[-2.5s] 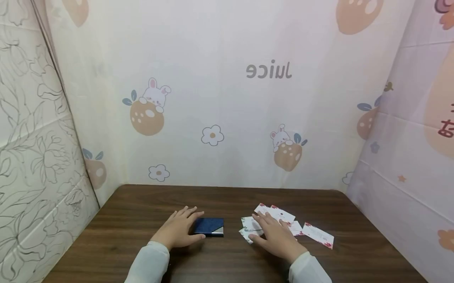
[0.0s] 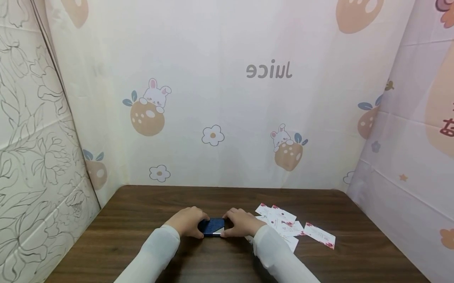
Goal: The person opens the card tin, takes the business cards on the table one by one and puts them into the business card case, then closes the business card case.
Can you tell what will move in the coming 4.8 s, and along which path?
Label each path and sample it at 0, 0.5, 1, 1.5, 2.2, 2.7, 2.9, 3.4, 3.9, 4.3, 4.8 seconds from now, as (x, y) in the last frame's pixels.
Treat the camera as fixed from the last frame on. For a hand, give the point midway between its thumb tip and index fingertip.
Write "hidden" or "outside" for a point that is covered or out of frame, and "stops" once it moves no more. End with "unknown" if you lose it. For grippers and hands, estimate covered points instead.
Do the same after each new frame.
left hand: (212, 231) (211, 230) (212, 228) (209, 225) (206, 216) (206, 209) (206, 208) (209, 209) (211, 213) (211, 215) (209, 223)

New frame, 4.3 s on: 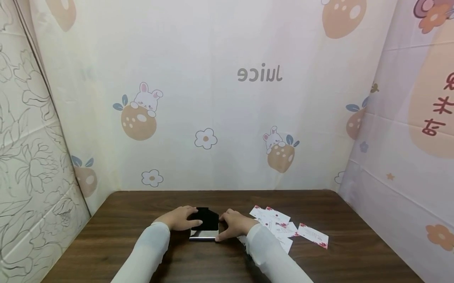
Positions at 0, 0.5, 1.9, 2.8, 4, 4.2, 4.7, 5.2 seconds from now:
right hand: (224, 232) (224, 232) (224, 230) (253, 215) (259, 227) (259, 227) (259, 225) (261, 221)

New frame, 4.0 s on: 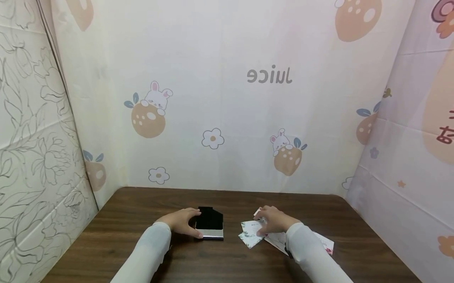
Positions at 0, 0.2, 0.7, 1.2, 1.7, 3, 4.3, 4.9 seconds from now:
white business card with green leaves: (254, 227) (254, 226) (254, 225) (257, 224) (259, 219) (262, 212) (262, 208) (247, 211)
right hand: (263, 229) (263, 229) (264, 227) (266, 223) (266, 221) (270, 210) (270, 206) (254, 207)

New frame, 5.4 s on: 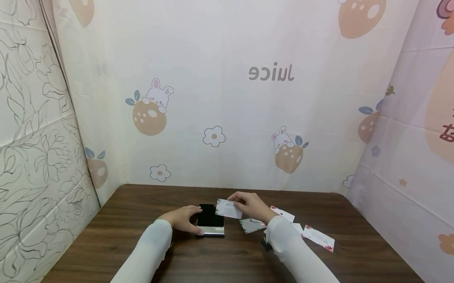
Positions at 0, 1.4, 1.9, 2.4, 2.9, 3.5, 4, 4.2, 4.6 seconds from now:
white business card with green leaves: (228, 209) (211, 218) (210, 222) stops
right hand: (238, 203) (220, 213) (220, 221) (221, 224) (222, 225) (224, 223) (239, 217) (246, 215) (260, 211)

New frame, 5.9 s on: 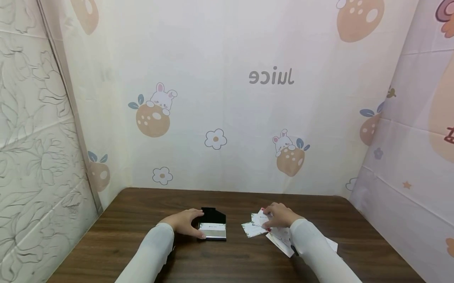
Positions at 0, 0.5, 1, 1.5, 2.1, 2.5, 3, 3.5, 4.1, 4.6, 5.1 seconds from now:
white business card with green leaves: (261, 220) (262, 218) (262, 218) (264, 217) (259, 214) (245, 213) (224, 216) (213, 218) (211, 219) (211, 222) (210, 224)
right hand: (270, 222) (272, 219) (274, 214) (276, 214) (270, 210) (256, 208) (233, 210) (223, 213) (221, 214) (220, 219) (220, 224)

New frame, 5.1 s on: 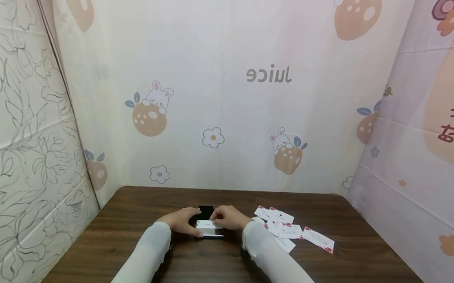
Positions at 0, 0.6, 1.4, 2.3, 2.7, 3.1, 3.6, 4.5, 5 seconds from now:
right hand: (219, 224) (218, 228) (240, 219) (280, 212) (288, 215) (288, 216) (288, 218) (292, 212) (291, 210)

